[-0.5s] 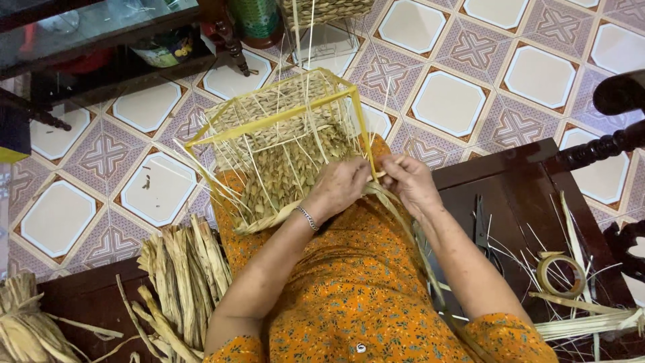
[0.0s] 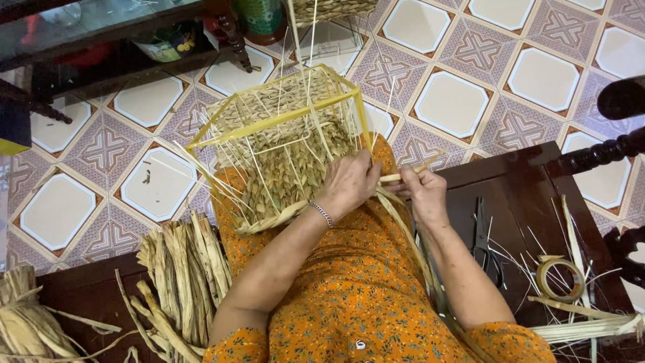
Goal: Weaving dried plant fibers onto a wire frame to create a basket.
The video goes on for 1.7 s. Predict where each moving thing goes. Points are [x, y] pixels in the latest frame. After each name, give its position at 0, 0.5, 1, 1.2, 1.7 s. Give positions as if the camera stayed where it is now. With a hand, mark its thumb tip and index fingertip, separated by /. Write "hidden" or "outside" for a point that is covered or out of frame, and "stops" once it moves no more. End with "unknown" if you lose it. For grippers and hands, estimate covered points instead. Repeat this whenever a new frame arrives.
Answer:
left hand: [375, 166]/[365, 171] [317, 191]/[314, 180] [257, 215]/[256, 202] [258, 214]/[262, 199] [299, 208]/[296, 193]
right hand: [405, 166]/[398, 174] [413, 174]/[403, 182] [418, 178]/[402, 181] [421, 176]/[405, 178] [420, 168]/[410, 175]

